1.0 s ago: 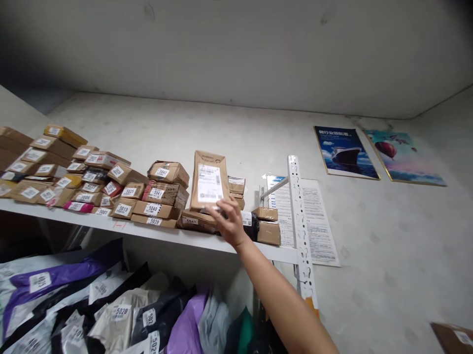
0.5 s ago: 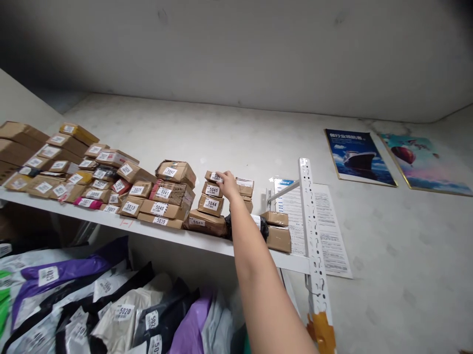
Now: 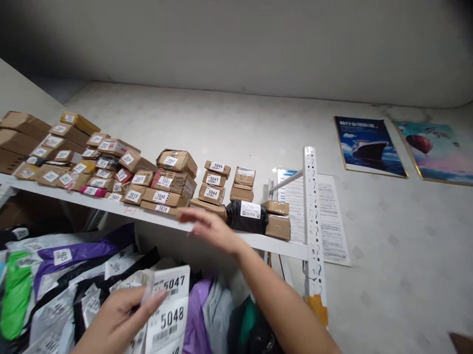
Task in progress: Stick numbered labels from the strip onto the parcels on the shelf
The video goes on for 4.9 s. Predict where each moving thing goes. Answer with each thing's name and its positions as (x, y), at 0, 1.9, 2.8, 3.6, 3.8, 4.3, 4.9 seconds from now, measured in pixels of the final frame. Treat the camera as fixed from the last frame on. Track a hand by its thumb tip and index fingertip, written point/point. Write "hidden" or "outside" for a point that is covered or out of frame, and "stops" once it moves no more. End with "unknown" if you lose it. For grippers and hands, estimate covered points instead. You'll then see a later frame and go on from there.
strip of numbered labels: hidden (224, 323) (230, 305) (221, 293) (219, 297) (221, 293) (224, 284)
white label 5048: hidden (225, 259) (239, 192) (243, 191) stops
white label 5049: hidden (226, 280) (237, 254) (220, 240) (223, 241) (223, 234) (246, 177)
white label 5050: hidden (228, 307) (239, 276) (222, 262) (223, 262) (224, 253) (226, 240)
right hand: (193, 219)/(184, 204) (241, 234)/(234, 231) (243, 189)/(246, 183) (228, 218)/(220, 216) (224, 239)/(225, 232) (229, 229)/(229, 229) (251, 174)/(249, 175)

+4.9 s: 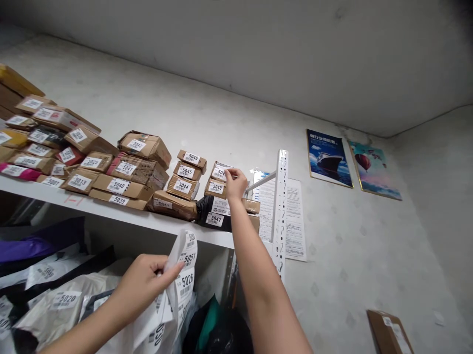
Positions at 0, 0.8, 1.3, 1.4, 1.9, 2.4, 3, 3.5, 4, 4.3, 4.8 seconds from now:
strip of numbered labels: (180, 290) (162, 290) (158, 290) (158, 289) (157, 290) (159, 291) (187, 338) (231, 347) (234, 347) (232, 339) (228, 336)
white label 5050: (189, 239) (170, 243) (166, 242) (166, 242) (165, 242) (167, 241) (202, 274) (230, 291) (236, 286) (242, 236) (246, 225)
left hand: (184, 261)/(156, 276) (164, 268)/(142, 294) (157, 268)/(139, 294) (157, 267)/(137, 295) (157, 268)/(138, 295) (161, 264)/(142, 289) (192, 296)/(174, 317) (231, 287)/(221, 285) (235, 279)/(223, 294) (244, 283)/(227, 301) (239, 283)/(222, 304)
right hand: (226, 171)/(225, 172) (229, 167)/(229, 167) (226, 171)/(226, 171) (226, 172)/(226, 171) (221, 174)/(241, 162) (233, 172)/(234, 167) (202, 273)/(199, 261) (228, 287)/(226, 270) (238, 279)/(234, 280) (245, 233)/(241, 233) (239, 225)/(254, 207)

